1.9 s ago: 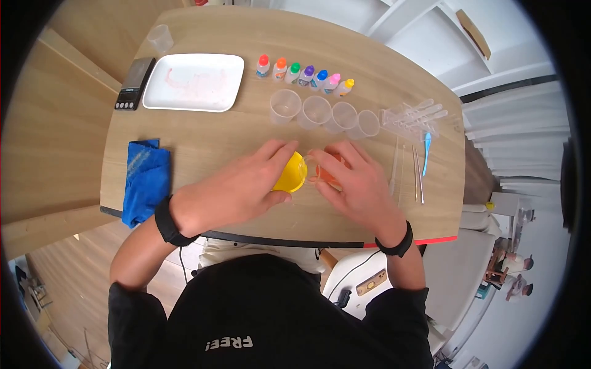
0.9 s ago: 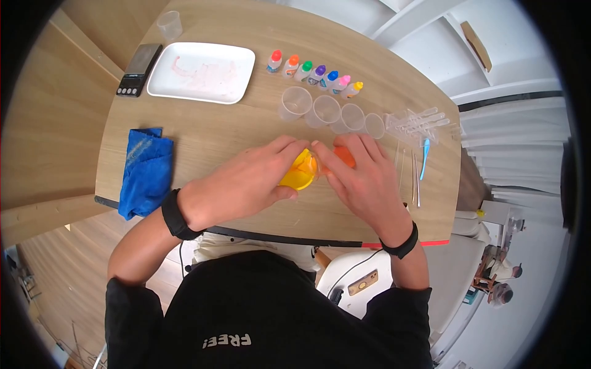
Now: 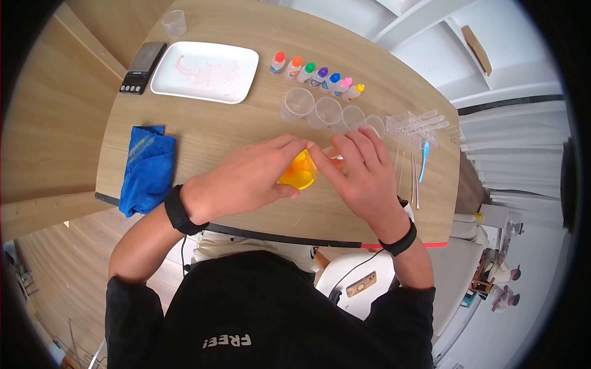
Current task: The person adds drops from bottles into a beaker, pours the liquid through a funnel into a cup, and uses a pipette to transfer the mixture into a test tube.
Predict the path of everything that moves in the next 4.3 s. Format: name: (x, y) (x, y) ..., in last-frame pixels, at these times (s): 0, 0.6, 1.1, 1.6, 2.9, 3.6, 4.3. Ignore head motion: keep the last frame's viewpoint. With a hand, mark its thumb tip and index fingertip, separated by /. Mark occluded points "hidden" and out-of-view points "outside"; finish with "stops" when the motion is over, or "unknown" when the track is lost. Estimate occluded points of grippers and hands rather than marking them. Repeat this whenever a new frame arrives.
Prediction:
clear conical flask: (338, 159) (341, 153) (341, 150) (340, 153) (284, 109) (237, 124) (238, 124)
left hand: (292, 195)/(306, 148) (287, 195)/(301, 139) (243, 185)/(252, 120) (199, 196)/(202, 150) (229, 204)/(204, 140) (233, 202)/(215, 141) (234, 197)/(223, 144)
right hand: (335, 164)/(312, 144) (324, 163)/(303, 152) (333, 162)/(299, 152) (334, 160)/(298, 150) (277, 124)/(279, 87) (243, 128)/(235, 110) (312, 179)/(342, 102)

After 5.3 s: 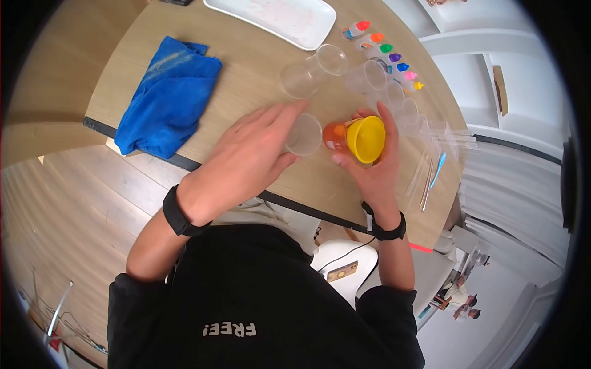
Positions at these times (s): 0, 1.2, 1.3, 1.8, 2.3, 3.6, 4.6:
yellow funnel: (366, 139) (379, 143) (376, 143) (392, 148) (391, 165) (320, 140) (352, 154)
small glass beaker: (337, 137) (337, 137) (337, 137) (337, 137) (337, 137) (369, 146) (407, 166)
translucent plastic cup: (301, 135) (310, 139) (313, 140) (318, 147) (324, 150) (303, 152) hidden
left hand: (291, 155)/(308, 103) (297, 159)/(313, 112) (299, 161)/(315, 114) (305, 167)/(321, 123) (308, 169)/(327, 127) (308, 159)/(319, 119) (332, 169)/(349, 134)
right hand: (333, 152)/(375, 104) (347, 157)/(388, 109) (349, 157)/(389, 108) (369, 165)/(405, 115) (354, 189)/(400, 121) (347, 164)/(367, 122) (384, 185)/(406, 134)

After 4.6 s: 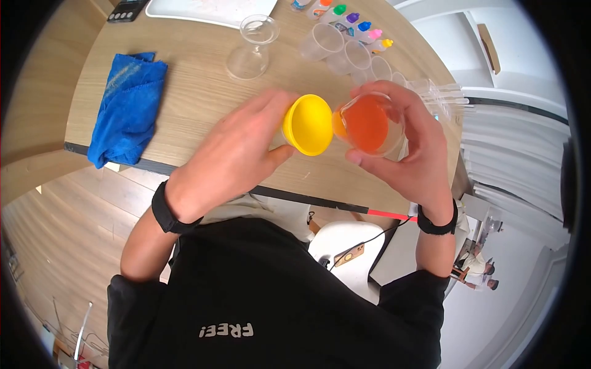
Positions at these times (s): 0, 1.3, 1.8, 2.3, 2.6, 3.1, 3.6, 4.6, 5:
yellow funnel: (308, 125) (313, 129) (312, 128) (312, 129) (311, 128) (310, 127) (295, 111) (250, 89) (262, 87)
small glass beaker: (368, 125) (364, 131) (364, 129) (363, 130) (362, 129) (362, 126) (362, 112) (345, 104) (353, 109)
translucent plastic cup: hidden hidden hidden hidden hidden hidden hidden (241, 129) (280, 130)
right hand: (351, 153)/(361, 88) (352, 156)/(349, 100) (351, 154)/(347, 99) (353, 153)/(347, 100) (352, 151)/(346, 99) (351, 151)/(346, 98) (355, 142)/(368, 74) (332, 122)/(347, 83) (341, 124)/(357, 88)

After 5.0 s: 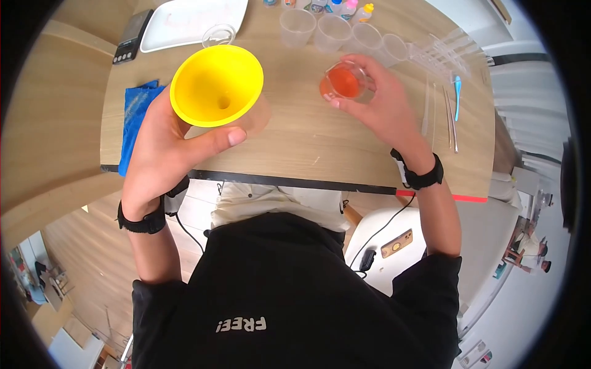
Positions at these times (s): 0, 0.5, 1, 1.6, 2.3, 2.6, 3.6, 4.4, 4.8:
yellow funnel: (217, 86) (190, 55) (210, 58) (278, 115) (294, 89) (285, 39) (233, 36) (234, 66) (239, 72)
clear conical flask: (219, 36) (219, 36) (219, 36) (219, 36) (219, 36) (219, 36) (221, 67) (218, 93) (221, 97)
small glass beaker: (344, 82) (337, 84) (336, 87) (336, 95) stops
translucent plastic cup: (246, 118) (236, 91) (250, 94) (265, 100) (275, 105) (275, 101) (263, 102) (296, 72) (299, 66)
left hand: (242, 133)/(232, 79) (220, 121)/(212, 48) (242, 118)/(235, 46) (276, 148)/(276, 92) (275, 123)/(273, 90) (269, 127)/(265, 76) (233, 65)/(222, 37) (230, 94)/(222, 63) (231, 102)/(223, 71)
right hand: (334, 100)/(342, 60) (330, 104)/(338, 60) (332, 109)/(340, 58) (288, 164)/(265, 72) (298, 127)/(283, 55) (293, 77)/outside (276, 124)/(259, 75) (325, 109)/(276, 22) (338, 106)/outside

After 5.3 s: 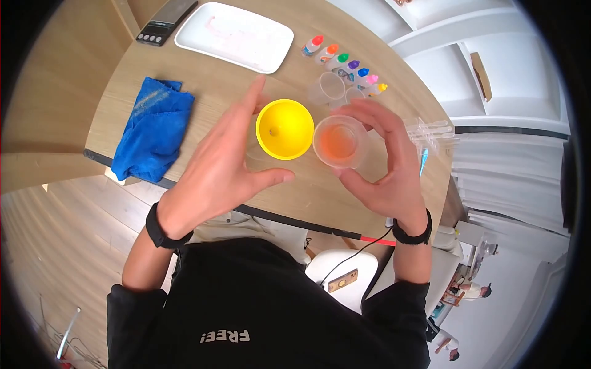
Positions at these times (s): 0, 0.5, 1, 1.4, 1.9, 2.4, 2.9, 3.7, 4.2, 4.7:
yellow funnel: (284, 129) (287, 133) (290, 132) (287, 135) (288, 135) (294, 131) (300, 132) (308, 127) stops
translucent plastic cup: (343, 142) (330, 129) (321, 122) (341, 115) (342, 108) (352, 115) (369, 114) (340, 193) (330, 195) (236, 73)
left hand: (282, 171)/(269, 84) (293, 167)/(289, 94) (286, 163)/(293, 97) (289, 158)/(295, 97) (288, 158)/(296, 96) (286, 160)/(297, 90) (290, 157)/(306, 87) (318, 230)/(355, 160) (296, 225)/(343, 153) (227, 101)/(231, 19)
right hand: (340, 165)/(352, 102) (334, 148)/(327, 103) (341, 137)/(316, 103) (326, 141)/(303, 118) (328, 142)/(304, 118) (344, 141)/(373, 66) (361, 141)/(393, 75) (337, 212)/(372, 141) (325, 223)/(363, 153) (363, 169)/(396, 118)

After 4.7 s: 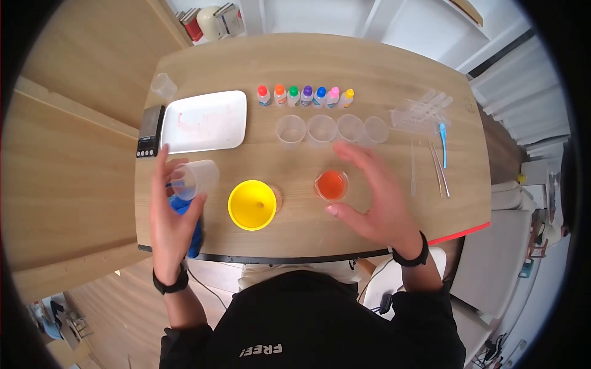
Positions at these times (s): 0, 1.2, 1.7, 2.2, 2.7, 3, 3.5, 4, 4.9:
yellow funnel: (252, 205) (252, 205) (276, 205) (274, 208) (279, 207) stops
small glass beaker: (331, 184) (337, 191) (336, 197) (339, 196) (337, 196) (336, 195) (334, 194) (328, 195) (315, 194)
translucent plastic cup: (195, 178) (218, 172) stops
left hand: (202, 198)/(166, 145) (249, 241)/(220, 182) (277, 224)/(270, 187) (295, 247)/(252, 171) (295, 234)/(266, 173) (293, 234)/(265, 174) (294, 233)/(263, 173) (292, 232)/(263, 174) (292, 233)/(267, 177)
right hand: (329, 209)/(339, 145) (327, 211)/(330, 173) (318, 227)/(312, 180) (321, 227)/(305, 176) (321, 221)/(301, 180) (321, 218)/(294, 180) (322, 217)/(290, 182) (321, 215)/(282, 185) (311, 209)/(273, 191)

